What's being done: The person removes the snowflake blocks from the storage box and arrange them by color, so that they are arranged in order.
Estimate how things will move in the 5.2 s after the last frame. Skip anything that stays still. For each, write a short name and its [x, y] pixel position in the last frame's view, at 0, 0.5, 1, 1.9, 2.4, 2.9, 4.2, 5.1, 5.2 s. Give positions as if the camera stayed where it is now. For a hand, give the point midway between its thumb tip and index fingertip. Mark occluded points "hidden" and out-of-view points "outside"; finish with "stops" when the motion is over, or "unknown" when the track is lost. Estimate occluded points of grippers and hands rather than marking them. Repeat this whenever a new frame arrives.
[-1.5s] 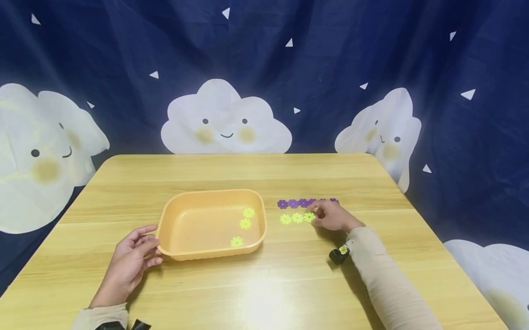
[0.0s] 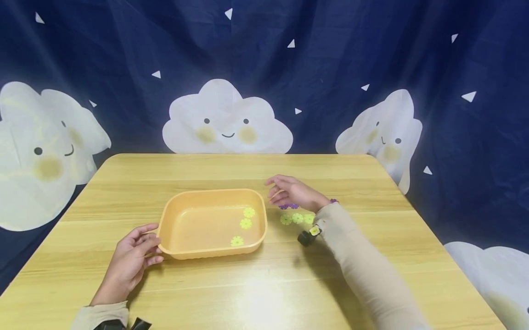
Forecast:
yellow snowflake block: [249, 213] [249, 213] [242, 215] [228, 220] [228, 221] [226, 211] [261, 195] [293, 202] [296, 202]
right hand: [267, 184] [237, 184] [216, 195] [224, 222] [228, 224] [223, 219] [258, 196] [290, 205] [293, 206]

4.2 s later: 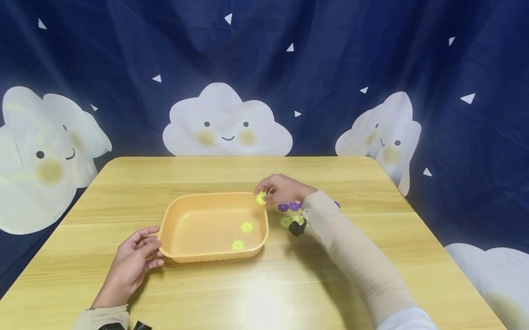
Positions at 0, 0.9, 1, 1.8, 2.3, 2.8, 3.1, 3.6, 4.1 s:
yellow snowflake block: [261, 197] [293, 204] [296, 204] [313, 210] [319, 215] [321, 219] stops
right hand: [258, 198] [290, 207] [293, 208] [311, 212] [316, 219] [318, 223] [319, 224] [310, 210] [279, 190]

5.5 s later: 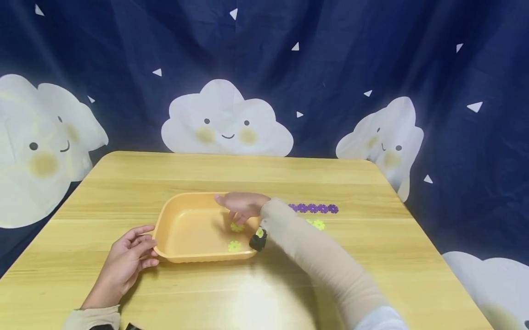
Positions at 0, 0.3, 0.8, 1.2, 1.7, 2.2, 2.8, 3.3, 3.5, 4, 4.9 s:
yellow snowflake block: [237, 226] [228, 224] [228, 224] [226, 225] [226, 227] [225, 228] [223, 219] [221, 213] [220, 213] [228, 204] [260, 189]
right hand: [215, 199] [209, 198] [219, 218] [221, 226] [225, 228] [225, 228] [216, 223] [217, 218] [217, 216] [225, 204] [258, 191]

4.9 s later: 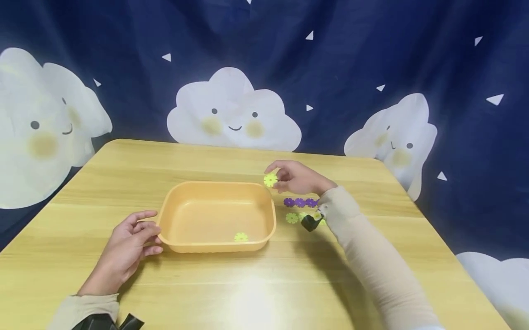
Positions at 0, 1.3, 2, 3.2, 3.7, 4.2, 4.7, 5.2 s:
yellow snowflake block: [270, 180] [301, 187] [310, 189] [331, 201] [337, 207] [339, 216] stops
right hand: [268, 182] [299, 188] [310, 192] [330, 204] [336, 211] [339, 219] [339, 222] [338, 215]

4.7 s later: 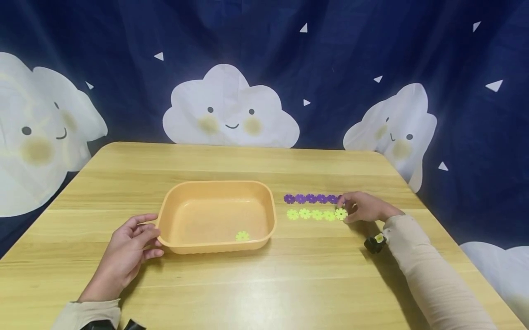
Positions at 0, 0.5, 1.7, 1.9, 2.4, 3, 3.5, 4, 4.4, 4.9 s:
yellow snowflake block: [242, 237] [242, 237] [242, 237] [242, 237] [242, 237] [242, 237] [237, 234] [226, 218] stops
right hand: [340, 217] [338, 210] [288, 171] [279, 168] [251, 175] [218, 207] [208, 212] [206, 193] [216, 208] [223, 219]

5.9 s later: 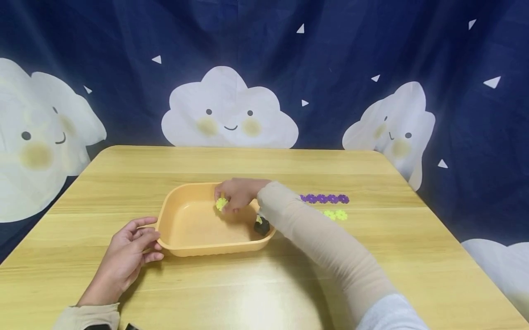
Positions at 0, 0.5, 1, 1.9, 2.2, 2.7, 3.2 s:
yellow snowflake block: [222, 204] [233, 192] [254, 182] [307, 184] [322, 189] [343, 195] [351, 205]
right hand: [219, 209] [227, 196] [249, 186] [304, 186] [320, 190] [340, 196] [349, 208]

